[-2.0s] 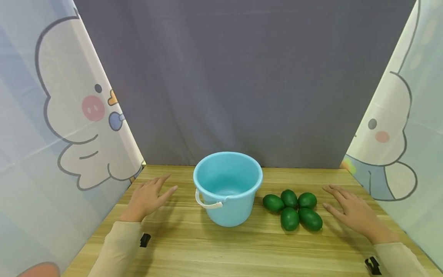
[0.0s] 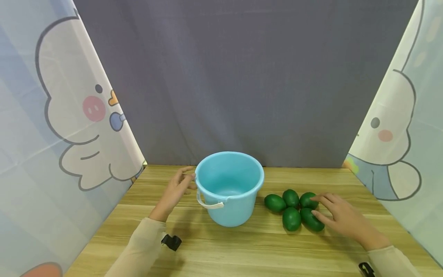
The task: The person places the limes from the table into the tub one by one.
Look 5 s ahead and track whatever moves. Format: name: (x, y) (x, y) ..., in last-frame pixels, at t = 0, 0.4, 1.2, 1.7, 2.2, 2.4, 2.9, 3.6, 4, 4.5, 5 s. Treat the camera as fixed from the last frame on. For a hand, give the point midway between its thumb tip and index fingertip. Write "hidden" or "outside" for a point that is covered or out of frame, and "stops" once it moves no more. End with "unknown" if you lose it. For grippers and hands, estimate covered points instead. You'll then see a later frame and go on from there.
dark green lime: (312, 219) (312, 219) (313, 219) (313, 219) (312, 219) (312, 219) (312, 218) (313, 210) (311, 206) (308, 200) (302, 195)
right hand: (315, 211) (315, 214) (309, 221) (309, 224) (310, 224) (310, 224) (310, 222) (311, 213) (309, 209) (307, 203) (302, 197)

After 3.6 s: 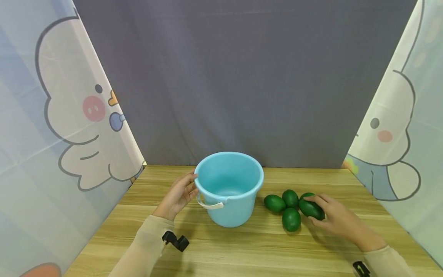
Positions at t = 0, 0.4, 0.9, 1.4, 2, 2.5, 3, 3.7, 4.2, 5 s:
dark green lime: (312, 210) (310, 206) (307, 201) (302, 195) (298, 188) (295, 185) (291, 182) (286, 177) (281, 172) (274, 168)
right hand: (311, 214) (309, 209) (307, 203) (302, 198) (297, 191) (295, 188) (290, 184) (285, 179) (279, 174) (272, 170)

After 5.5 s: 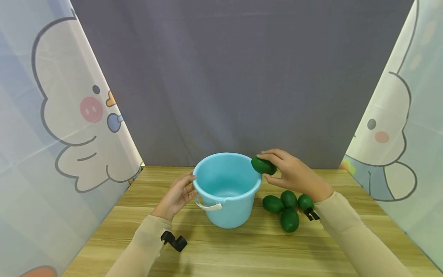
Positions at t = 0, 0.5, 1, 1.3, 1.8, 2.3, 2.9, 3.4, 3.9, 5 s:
dark green lime: (264, 165) (257, 165) (251, 165) (247, 167) (244, 169) (244, 172) (227, 192) stops
right hand: (263, 169) (256, 168) (250, 169) (245, 170) (241, 172) (241, 174) (249, 176) (258, 176) (266, 178) (286, 188)

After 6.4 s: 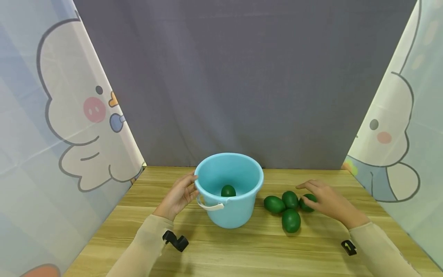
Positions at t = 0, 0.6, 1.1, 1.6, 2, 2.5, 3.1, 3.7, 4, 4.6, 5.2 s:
right hand: (304, 197) (305, 201) (306, 204) (305, 206) (305, 207) (305, 205) stops

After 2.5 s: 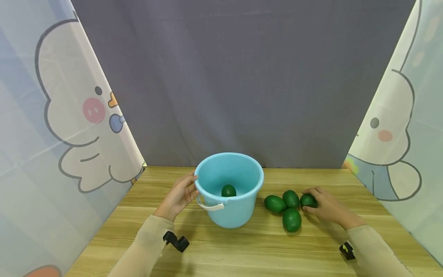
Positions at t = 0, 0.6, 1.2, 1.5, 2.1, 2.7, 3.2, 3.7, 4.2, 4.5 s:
dark green lime: (309, 202) (309, 202) (310, 202) (310, 202) (310, 201) (310, 199) (310, 196) (308, 193) (306, 192) (304, 189)
right hand: (306, 204) (306, 203) (306, 204) (307, 204) (307, 204) (308, 202) (307, 199) (305, 197) (303, 195) (302, 193)

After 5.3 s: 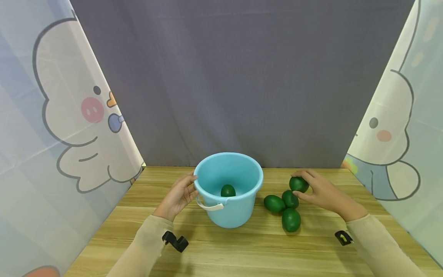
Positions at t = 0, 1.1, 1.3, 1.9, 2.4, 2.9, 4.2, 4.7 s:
dark green lime: (299, 184) (292, 179) (291, 178) (289, 176) (286, 174) (283, 172) (274, 167) (269, 166)
right hand: (297, 188) (291, 183) (290, 182) (287, 179) (284, 178) (281, 176) (271, 171) (266, 170)

